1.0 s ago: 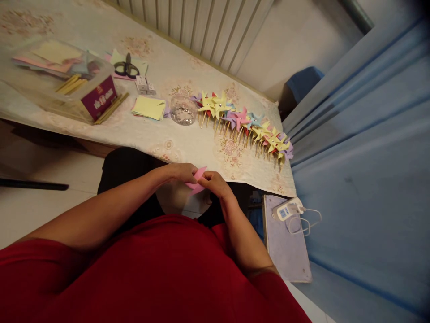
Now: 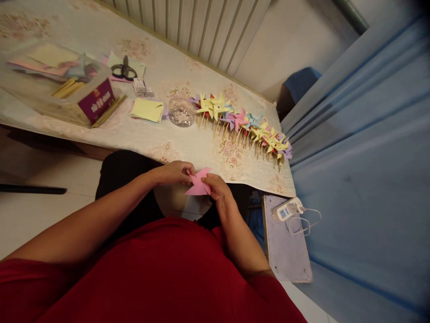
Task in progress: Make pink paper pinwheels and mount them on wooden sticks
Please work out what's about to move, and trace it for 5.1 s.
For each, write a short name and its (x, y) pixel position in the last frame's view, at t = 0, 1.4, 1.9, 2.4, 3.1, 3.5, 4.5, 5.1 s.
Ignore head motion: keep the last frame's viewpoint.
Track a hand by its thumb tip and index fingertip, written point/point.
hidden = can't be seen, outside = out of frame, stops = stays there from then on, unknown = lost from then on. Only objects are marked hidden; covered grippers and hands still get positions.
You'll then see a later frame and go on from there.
pink paper pinwheel: (199, 183) (199, 178) (199, 177) (198, 177) (197, 176) (197, 175) (198, 171) (197, 170)
left hand: (193, 183)/(194, 179) (200, 179)/(197, 178) (200, 178)/(200, 177) (198, 177)/(197, 177) (197, 176)/(197, 174) (197, 178)/(199, 176) (199, 171)/(197, 170) (197, 171)/(196, 170)
right hand: (199, 179)/(201, 179) (199, 176)/(208, 181) (200, 176)/(207, 181) (200, 178)/(201, 177) (202, 183)/(204, 177) (201, 185)/(199, 181) (205, 185)/(200, 181) (205, 186)/(201, 180)

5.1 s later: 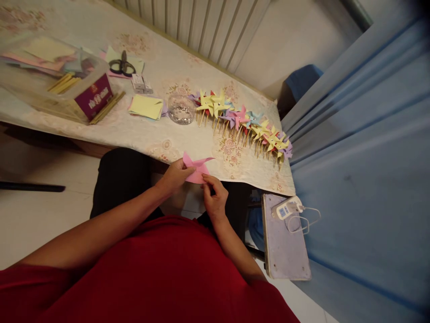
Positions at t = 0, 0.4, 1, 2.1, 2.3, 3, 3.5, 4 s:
left hand: (197, 169)/(196, 168) (196, 168)/(195, 167) (198, 167)/(196, 166) (200, 170)/(197, 171) (200, 170)/(196, 172) (198, 173)/(193, 175) (198, 171)/(194, 173) (197, 174)/(192, 176)
right hand: (205, 184)/(201, 179) (205, 183)/(201, 176) (204, 179)/(201, 174) (202, 172)/(202, 176) stops

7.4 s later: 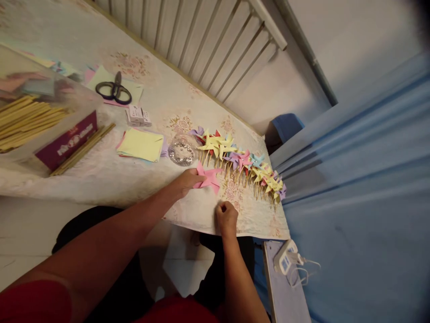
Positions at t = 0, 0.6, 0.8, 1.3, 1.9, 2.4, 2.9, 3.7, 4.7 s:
right hand: (221, 207)/(219, 210) (218, 207)/(215, 208) (218, 206)/(215, 208) (219, 207)/(214, 208) (220, 191)/(218, 192) (213, 177)/(210, 179) (211, 177)/(209, 178) (212, 177)/(209, 181) (210, 178)/(208, 181)

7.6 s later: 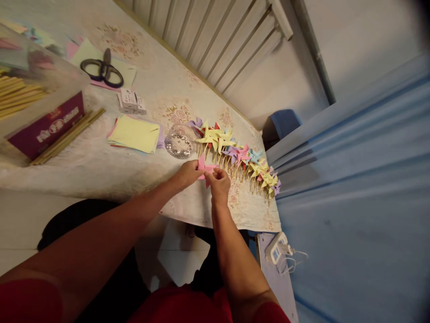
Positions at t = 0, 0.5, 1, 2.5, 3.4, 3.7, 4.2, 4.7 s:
pink paper pinwheel: (205, 169) (205, 170) (206, 170) (203, 168) (200, 165) (199, 165) (194, 166) (184, 177)
left hand: (204, 172)/(202, 173) (204, 171)/(202, 172) (206, 173)/(205, 172) (202, 172)/(194, 170) (199, 168)/(199, 164) (199, 167)/(199, 163) (202, 164)/(189, 167) (195, 160)/(179, 168)
right hand: (206, 171)/(211, 172) (206, 172)/(210, 179) (206, 172)/(209, 177) (217, 185)/(214, 188) (210, 191)/(205, 191) stops

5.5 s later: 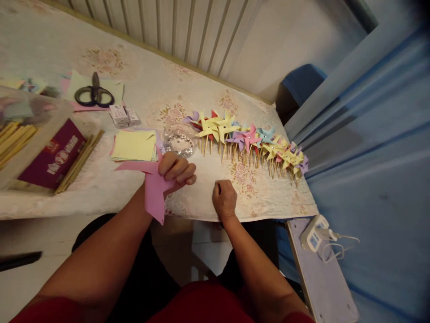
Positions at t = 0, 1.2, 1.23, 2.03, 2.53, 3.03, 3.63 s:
pink paper pinwheel: (155, 182) (110, 179) (112, 180) (127, 168) (202, 157) (210, 169) (217, 180)
left hand: (163, 141)/(163, 172) (136, 141)/(155, 159) (135, 140)/(155, 159) (148, 139)/(156, 159) (202, 158)/(197, 158) unknown
right hand: (219, 184)/(214, 187) (218, 185)/(214, 188) (218, 185)/(214, 188) (218, 185)/(214, 187) (219, 185)/(214, 187) (229, 180)/(220, 185) (220, 182)/(219, 187)

